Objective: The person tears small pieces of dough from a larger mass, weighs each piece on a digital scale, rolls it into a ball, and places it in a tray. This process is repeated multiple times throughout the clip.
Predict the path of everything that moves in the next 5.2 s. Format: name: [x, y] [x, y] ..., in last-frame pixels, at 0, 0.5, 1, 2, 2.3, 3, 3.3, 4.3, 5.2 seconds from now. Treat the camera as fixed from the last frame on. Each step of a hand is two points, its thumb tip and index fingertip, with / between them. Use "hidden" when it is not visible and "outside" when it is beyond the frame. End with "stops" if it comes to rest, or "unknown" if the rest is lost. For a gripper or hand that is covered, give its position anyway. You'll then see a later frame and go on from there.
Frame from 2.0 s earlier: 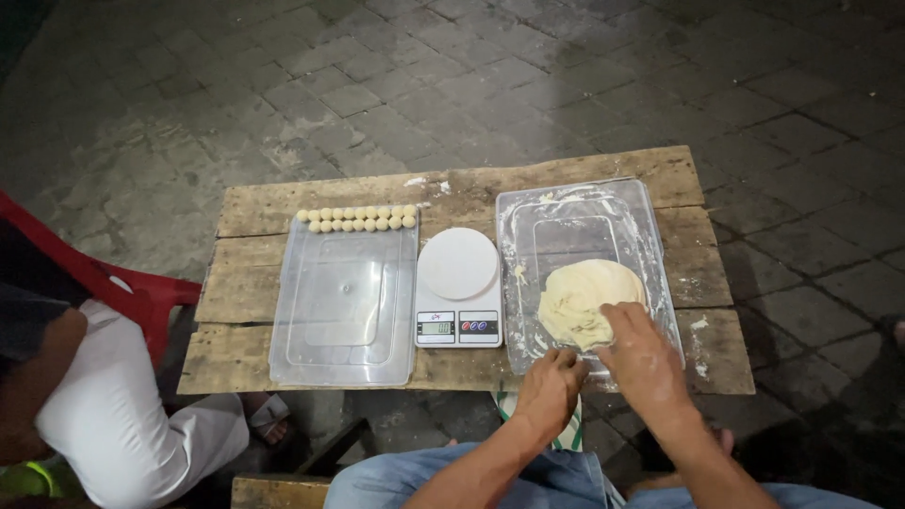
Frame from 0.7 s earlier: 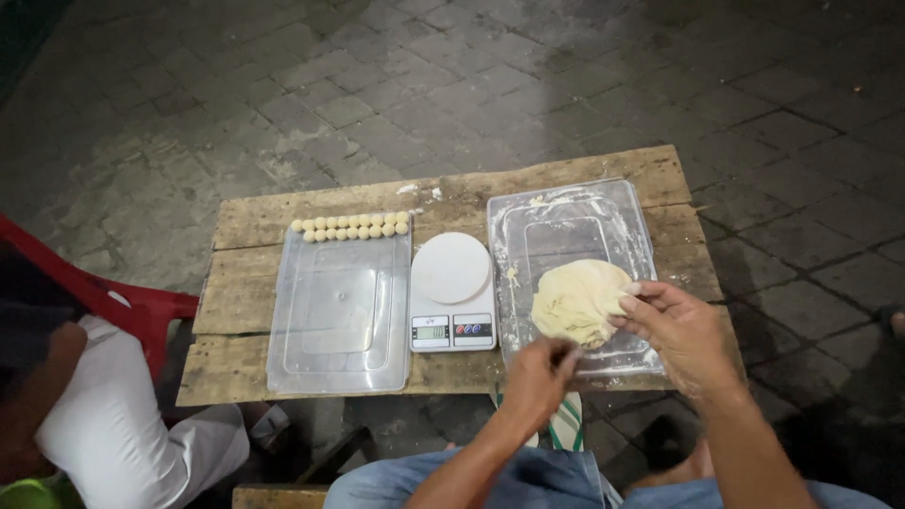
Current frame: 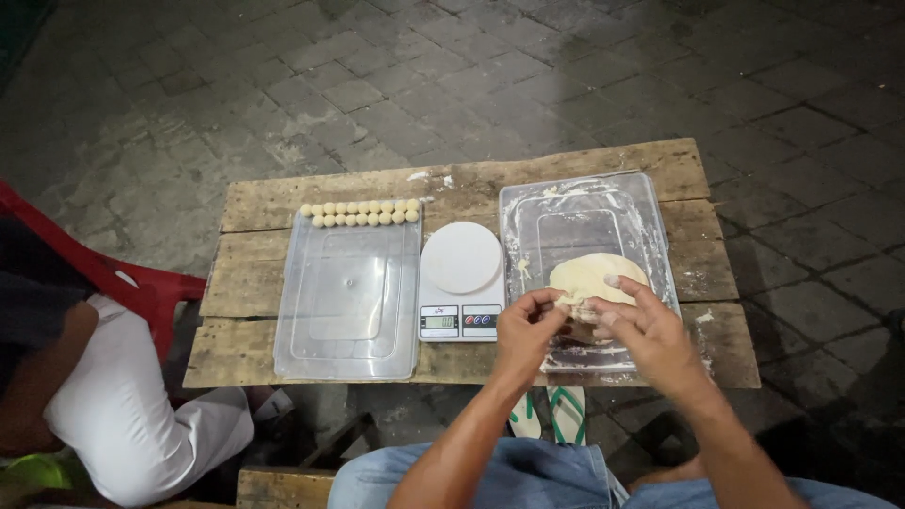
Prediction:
small dough piece: [574, 307] [553, 301] [567, 299] [466, 258] stops
left hand: [569, 310]/[565, 298] [564, 301]/[556, 292] [567, 308]/[557, 296] [459, 262]/[454, 253] [488, 275]/[479, 259] [575, 381]/[575, 384] [578, 379]/[581, 378] [574, 378]/[576, 381] [554, 369]/[569, 360]
right hand: [608, 317]/[610, 281] [587, 342]/[603, 276] [589, 331]/[603, 286] [634, 293]/[634, 281] [649, 293]/[651, 279] [591, 216]/[611, 195] [531, 204]/[550, 186] [525, 283]/[527, 285] [609, 335]/[617, 316]

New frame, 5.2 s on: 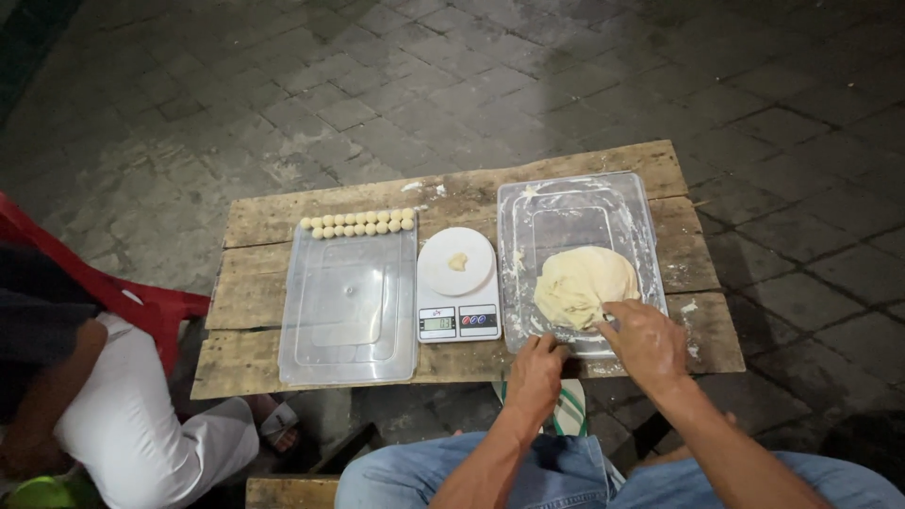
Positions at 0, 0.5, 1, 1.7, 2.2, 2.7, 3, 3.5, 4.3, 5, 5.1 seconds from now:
left hand: [548, 364]/[562, 354] [547, 361]/[559, 358] [586, 326]/[574, 306] [578, 316]/[576, 301] [519, 286]/[513, 276] [455, 263]/[454, 260] [457, 262]/[452, 258] [448, 266]/[445, 252] [552, 364]/[550, 358] [467, 290]/[465, 287] [455, 288]/[450, 283]
right hand: [598, 327]/[605, 309] [610, 317]/[618, 306] [602, 308]/[606, 299] [600, 321]/[593, 302] [617, 316]/[606, 297] [630, 312]/[631, 305] [622, 311]/[629, 305] [623, 312]/[628, 304] [625, 322]/[630, 315] stops

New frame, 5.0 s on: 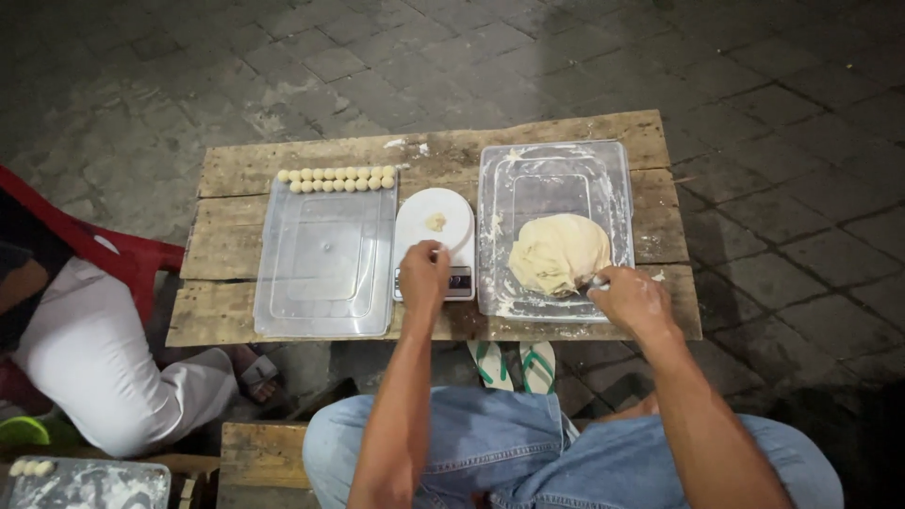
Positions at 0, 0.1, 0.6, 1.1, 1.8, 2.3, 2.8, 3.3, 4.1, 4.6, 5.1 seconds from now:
small dough piece: [436, 222] [436, 222] [440, 223] [448, 225] [543, 271] [543, 267] [542, 271] [541, 277] hidden hidden hidden
left hand: [442, 253]/[441, 250] [430, 249]/[426, 245] [437, 233]/[430, 228] [449, 231]/[441, 223] [540, 279]/[536, 260] [541, 277]/[534, 260] [535, 266]/[529, 262] [524, 251]/[537, 271] [487, 273]/[523, 240] [482, 245]/[539, 216] [503, 236]/[552, 227]
right hand: [596, 294]/[599, 284] [596, 294]/[599, 285] [591, 302]/[596, 292] [577, 287]/[582, 279] [555, 274]/[559, 260] [553, 283]/[550, 264] [549, 287]/[559, 266] [547, 282]/[552, 265] [501, 293]/[501, 230] [489, 328]/[472, 268] [500, 314]/[501, 245]

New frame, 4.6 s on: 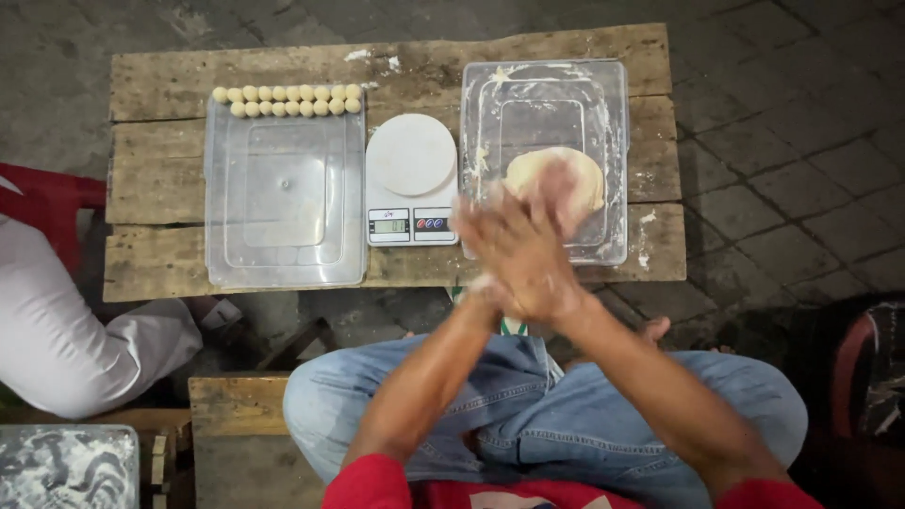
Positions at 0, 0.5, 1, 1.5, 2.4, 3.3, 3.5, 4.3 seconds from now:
small dough piece: hidden hidden hidden hidden hidden [332, 144] [290, 145] [353, 117]
left hand: [473, 183]/[538, 148] [500, 173]/[556, 163] [504, 193]/[549, 172] [481, 204]/[513, 164] [524, 205]/[528, 201] [347, 144]/[331, 136] [307, 144]/[287, 135] [350, 130]/[339, 111]
right hand: [483, 278]/[465, 212] [495, 263]/[496, 184] [509, 245]/[500, 184] [492, 269]/[482, 216] [597, 179]/[574, 143] [560, 215]/[579, 183] [557, 221]/[578, 185] [559, 227]/[574, 184]

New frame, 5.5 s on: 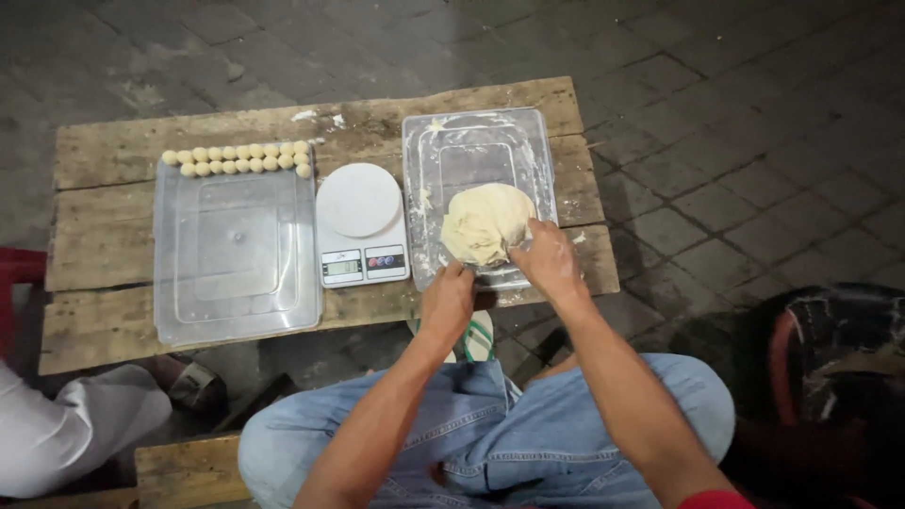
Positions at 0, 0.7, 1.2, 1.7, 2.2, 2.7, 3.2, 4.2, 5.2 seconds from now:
small dough piece: hidden hidden hidden [532, 228] [548, 213] [500, 235] [491, 237] [469, 231] [364, 202]
left hand: [470, 289]/[469, 282] [466, 287]/[471, 278] [477, 293]/[478, 289] [482, 292]/[478, 291] [486, 291]/[481, 290] [493, 250]/[484, 226] [487, 239]/[478, 233] [469, 229]/[465, 218] [361, 212]/[355, 201]
right hand: [514, 250]/[529, 225] [497, 258]/[510, 247] [500, 252]/[504, 238] [527, 238]/[533, 220] [547, 214]/[555, 199] [510, 229]/[508, 220] [497, 256]/[498, 223] [508, 247]/[517, 193] [535, 223]/[537, 204]

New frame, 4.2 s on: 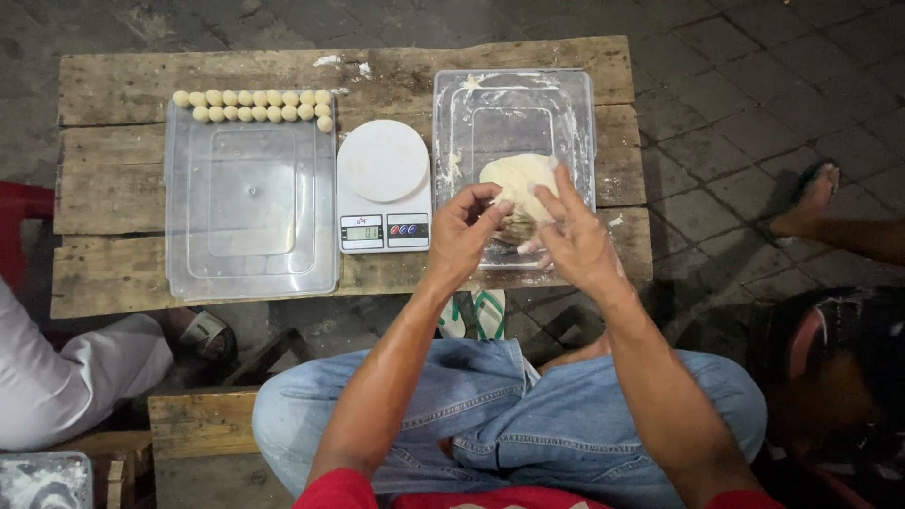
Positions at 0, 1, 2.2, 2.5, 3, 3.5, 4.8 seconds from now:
small dough piece: [503, 205] [387, 164] [388, 162] [388, 162] [388, 164] [399, 163] [519, 181]
left hand: [506, 204]/[502, 191] [385, 174]/[379, 162] [510, 263]/[510, 262] [506, 261]/[508, 260] [395, 179]/[378, 166] [395, 172]/[387, 165] [505, 183]/[514, 172]
right hand: [547, 228]/[562, 168] [573, 202]/[577, 180] [548, 241]/[560, 226] [549, 245]/[559, 230] [572, 252]/[586, 238] [545, 239]/[559, 224] [526, 187]/[527, 174]

